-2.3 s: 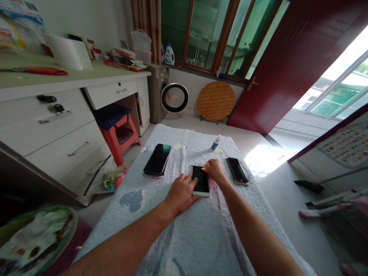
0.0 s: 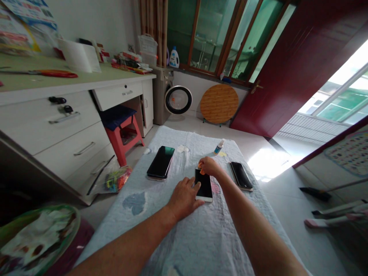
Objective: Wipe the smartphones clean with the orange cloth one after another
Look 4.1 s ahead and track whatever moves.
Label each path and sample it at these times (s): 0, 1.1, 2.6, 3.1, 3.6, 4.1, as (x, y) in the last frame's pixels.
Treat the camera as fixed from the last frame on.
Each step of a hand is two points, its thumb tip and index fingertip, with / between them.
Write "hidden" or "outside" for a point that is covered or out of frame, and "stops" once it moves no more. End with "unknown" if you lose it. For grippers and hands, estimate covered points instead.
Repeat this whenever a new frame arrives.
orange cloth: (201, 170) (198, 169) hidden (216, 208) (202, 204) (202, 204)
left hand: (205, 203)/(201, 185) (205, 203)/(202, 186) (197, 196)/(192, 167) (196, 191)/(203, 188) stops
right hand: (203, 168)/(198, 168) (199, 167)/(196, 167) (197, 198)/(195, 203) (217, 204)/(212, 205) (203, 201)/(201, 204) (204, 202)/(201, 205)

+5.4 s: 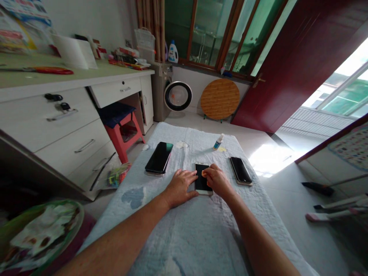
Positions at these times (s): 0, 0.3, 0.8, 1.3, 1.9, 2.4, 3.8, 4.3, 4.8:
orange cloth: (205, 174) (200, 191) (213, 196) (204, 199) (215, 195) (207, 168) (205, 195) (212, 182) (207, 168)
right hand: (207, 175)/(203, 177) (199, 187)/(196, 190) (213, 192)/(207, 194) (202, 191)/(198, 194) (214, 190)/(209, 193) (208, 169)/(204, 171) (202, 190)/(200, 193) (214, 178)/(209, 178) (208, 166)/(205, 168)

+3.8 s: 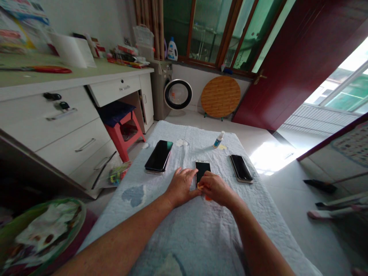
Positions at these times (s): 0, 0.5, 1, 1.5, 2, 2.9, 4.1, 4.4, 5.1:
orange cloth: (205, 193) (213, 180) (207, 166) (204, 188) (205, 163) (209, 164) (207, 194) (208, 180) (214, 182)
right hand: (202, 188)/(200, 191) (214, 176)/(209, 176) (208, 164)/(205, 166) (204, 184)/(201, 187) (206, 162)/(204, 163) (209, 162)/(207, 162) (205, 188)/(200, 190) (209, 177)/(204, 178) (213, 178)/(211, 178)

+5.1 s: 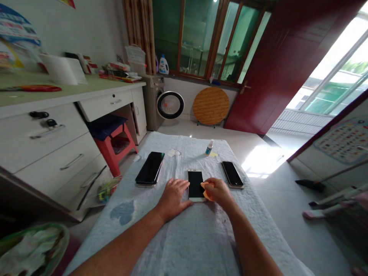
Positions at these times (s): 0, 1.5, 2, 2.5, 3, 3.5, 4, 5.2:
white smartphone: (196, 185) (191, 176) (190, 177) (193, 179) (195, 183) stops
left hand: (193, 204)/(191, 185) (192, 192)/(194, 179) (189, 188)/(191, 177) (190, 189)/(188, 176) (192, 198)/(192, 184) (191, 200)/(193, 189) stops
right hand: (204, 186)/(203, 187) (197, 185)/(194, 182) (197, 186)/(196, 183) (202, 184)/(201, 184) (203, 185)/(203, 186) (203, 185)/(202, 186) (204, 186)/(203, 186) (199, 190)/(197, 191)

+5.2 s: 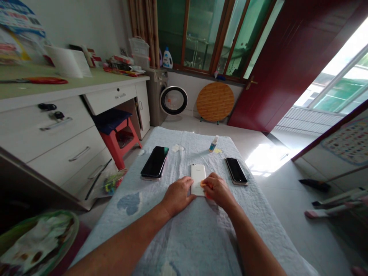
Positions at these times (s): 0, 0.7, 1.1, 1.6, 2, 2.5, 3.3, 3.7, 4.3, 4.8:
orange cloth: (206, 189) (207, 197) (209, 198) (195, 188) (197, 202) (206, 187) (201, 202) (204, 199) (197, 198) (200, 197)
right hand: (203, 185)/(201, 186) (206, 192)/(202, 194) (208, 192)/(203, 194) (193, 186)/(191, 190) (194, 194)/(188, 196) (205, 184)/(204, 188) (201, 196)/(195, 200) (206, 197)/(201, 199) (199, 196)/(197, 200) (201, 195)/(200, 198)

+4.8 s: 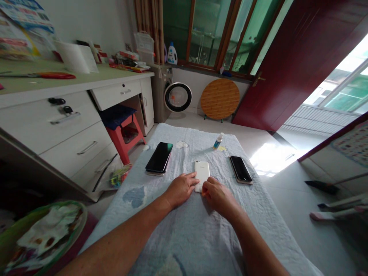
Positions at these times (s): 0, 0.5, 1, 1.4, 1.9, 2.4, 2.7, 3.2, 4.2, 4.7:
orange cloth: (204, 194) (197, 190) (200, 193) (201, 193) (216, 199) (211, 182) (209, 182) (209, 193) (214, 189) (215, 195)
right hand: (205, 192)/(204, 195) (199, 191)/(198, 194) (201, 191)/(201, 194) (202, 191)/(202, 195) (217, 195)/(214, 194) (215, 183)/(210, 182) (212, 180)/(207, 180) (209, 188)/(203, 189) (212, 183)/(208, 182) (214, 191)/(209, 191)

